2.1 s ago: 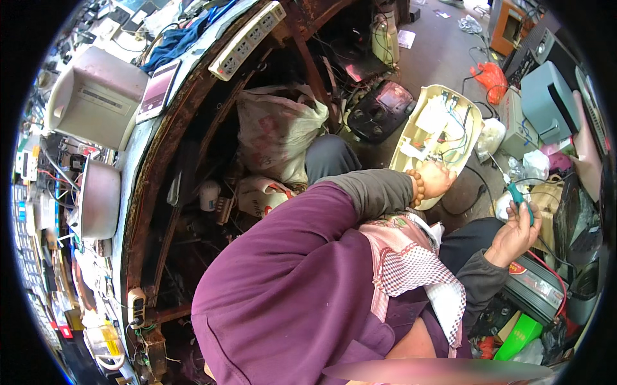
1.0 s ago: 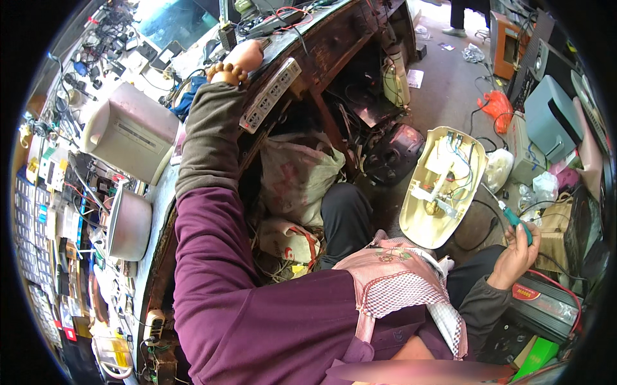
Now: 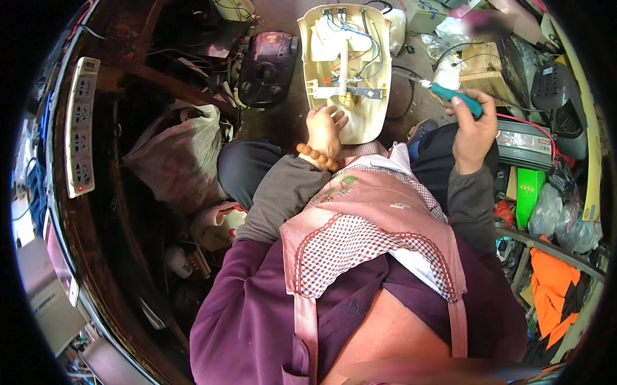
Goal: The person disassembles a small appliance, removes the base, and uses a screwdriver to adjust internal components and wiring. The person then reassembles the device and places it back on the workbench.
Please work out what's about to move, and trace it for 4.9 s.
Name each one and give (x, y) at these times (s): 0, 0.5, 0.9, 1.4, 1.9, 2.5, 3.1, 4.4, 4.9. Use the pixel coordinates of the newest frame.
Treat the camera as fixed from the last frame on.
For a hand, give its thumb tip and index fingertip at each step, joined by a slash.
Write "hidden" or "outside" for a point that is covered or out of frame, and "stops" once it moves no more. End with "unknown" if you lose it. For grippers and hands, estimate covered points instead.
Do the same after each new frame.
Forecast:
teal-handled screwdriver: (439, 90) (333, 97) (329, 98) (338, 98) (340, 99) (346, 100) (347, 99) (344, 106) (348, 113)
red and cream appliance housing with wiring: (345, 69) (354, 67) (356, 62) (364, 62) (370, 72) (371, 77) (370, 76) (375, 75) (380, 77)
left hand: (330, 107)/(328, 104) (329, 102)/(324, 94) (336, 97)/(330, 90) (345, 97)/(337, 88) (347, 95)/(343, 90) (352, 101)/(345, 91) (350, 98)/(343, 91) (349, 101)/(344, 94) (347, 104)/(345, 106)
right hand: (457, 97)/(464, 91) (346, 111)/(346, 97) (342, 108)/(339, 95) (351, 111)/(345, 98) (354, 115)/(347, 101) (359, 114)/(355, 101) (360, 116)/(356, 102) (345, 130)/(343, 119) (341, 139)/(340, 115)

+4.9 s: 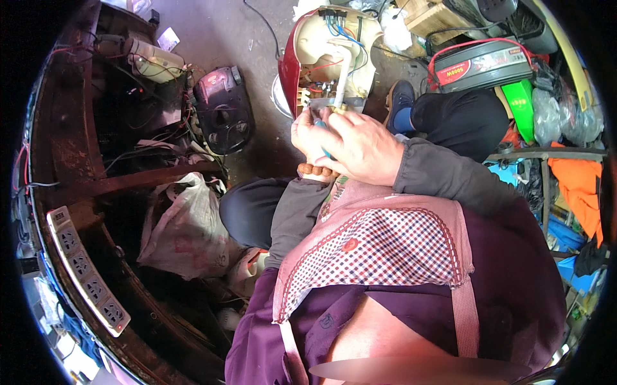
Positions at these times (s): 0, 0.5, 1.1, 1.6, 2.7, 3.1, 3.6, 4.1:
teal-handled screwdriver: (321, 126) hidden hidden hidden hidden (334, 124) (332, 127) (329, 122)
left hand: (314, 111)/(315, 114) (316, 115)/(298, 107) (299, 119)/(299, 106) (300, 137)/(297, 117) (296, 107)/(312, 100) stops
right hand: (327, 155)/(314, 132) (327, 156)/(309, 132) (326, 152)/(318, 128) (326, 156)/(314, 132) (336, 151)/(332, 131) (336, 151)/(332, 128) (339, 152)/(323, 132) (341, 153)/(328, 136)

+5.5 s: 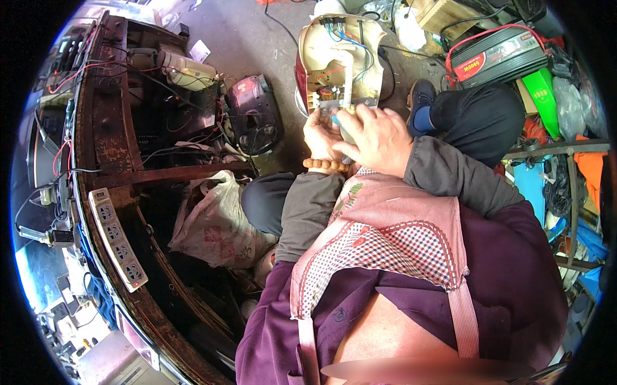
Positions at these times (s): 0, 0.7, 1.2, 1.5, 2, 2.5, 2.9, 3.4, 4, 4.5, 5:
right hand: (345, 142)/(338, 118) (353, 134)/(347, 122) (351, 134)/(347, 124) (352, 138)/(345, 130) (352, 154)/(347, 147) (348, 136)/(340, 119) (346, 140)/(349, 118) (343, 135)/(343, 113) stops

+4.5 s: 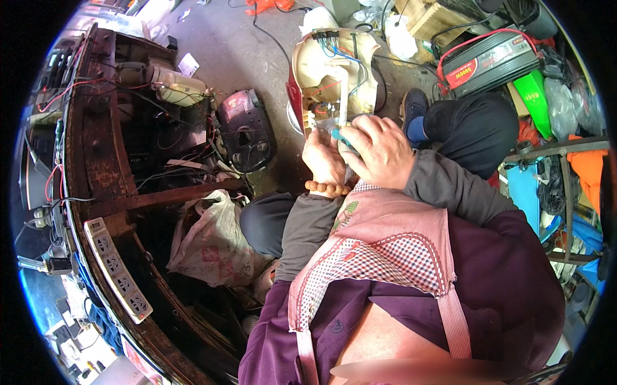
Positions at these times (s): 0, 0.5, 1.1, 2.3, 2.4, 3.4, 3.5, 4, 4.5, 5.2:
left hand: (314, 128)/(321, 129) (313, 131)/(321, 131) (313, 136)/(318, 138) (308, 127)/(318, 128) (308, 126)/(317, 129) (308, 126)/(320, 122) (310, 124)/(320, 123) (308, 126)/(320, 122) (309, 124)/(324, 116) (308, 123)/(320, 120)
right hand: (344, 151)/(343, 130) (343, 156)/(343, 133) (350, 149)/(348, 130) (348, 155)/(349, 132) (347, 155)/(347, 131) (348, 159)/(345, 138) (347, 162)/(344, 139) (346, 164)/(340, 140) stops

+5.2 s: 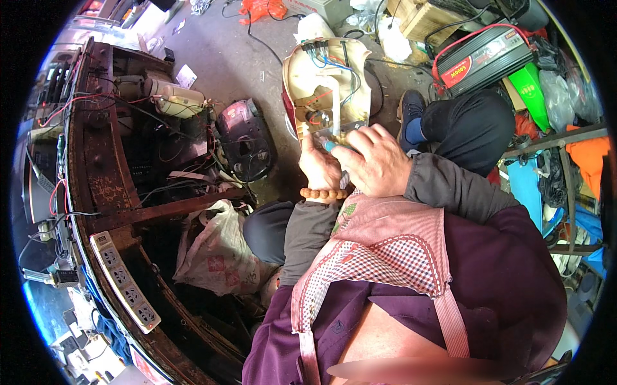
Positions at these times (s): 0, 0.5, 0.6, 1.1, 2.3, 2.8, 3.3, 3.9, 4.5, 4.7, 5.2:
teal-handled screwdriver: (330, 145) (331, 146) (330, 146) (354, 126) (348, 134) (355, 131) (355, 126) (381, 118) (333, 115) (321, 132) (333, 123)
red and cream appliance housing with wiring: (327, 92) (325, 93) (325, 94) (324, 102) (283, 128) (282, 127) (287, 119) (287, 121) (281, 124) (277, 125) (282, 123)
left hand: (306, 131)/(318, 127) (303, 132)/(314, 130) (304, 132)/(315, 131) (303, 134)/(313, 138) (269, 164)/(275, 168) (277, 155)/(284, 154) (304, 127)/(296, 127) (328, 127)/(319, 125) (271, 143)/(260, 146) (280, 132)/(266, 132) (265, 141)/(269, 151)
right hand: (342, 170)/(335, 144) (347, 169)/(339, 146) (344, 168)/(337, 144) (374, 134)/(374, 124) (363, 132)/(363, 128) (372, 130)/(372, 125) (377, 119)/(375, 120) (378, 136)/(368, 126) (322, 137)/(337, 122) (316, 153)/(326, 135) (316, 142)/(330, 130)

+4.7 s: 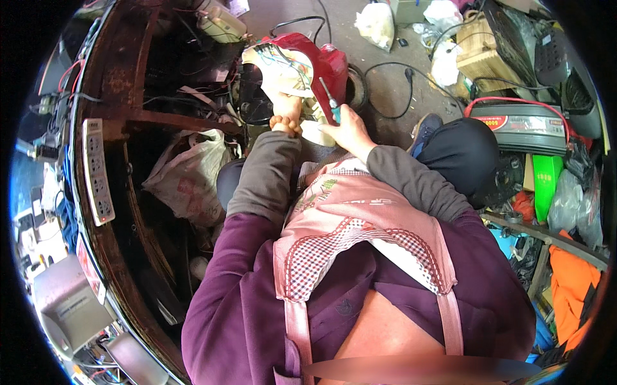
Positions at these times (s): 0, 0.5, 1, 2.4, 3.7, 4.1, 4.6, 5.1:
teal-handled screwdriver: (335, 110) (350, 106) (382, 89) (390, 76) (377, 84) (385, 85) (375, 81) (375, 78)
red and cream appliance housing with wiring: (299, 85) (305, 85) (325, 79) (335, 70) (325, 80) stops
left hand: (299, 92)/(288, 86) (283, 94)/(282, 104) (285, 83)/(285, 98) (94, 102)/(102, 94) (308, 111)/(291, 83) (339, 104)/(316, 79) (342, 109)/(325, 87) (304, 104)/(295, 84)
right hand: (321, 126)/(339, 114) (327, 116)/(345, 111) (361, 90)/(371, 99) (377, 85)/(384, 83) (367, 93)/(378, 90) (377, 93)/(387, 93) (370, 83)/(376, 82) (364, 84)/(370, 84)

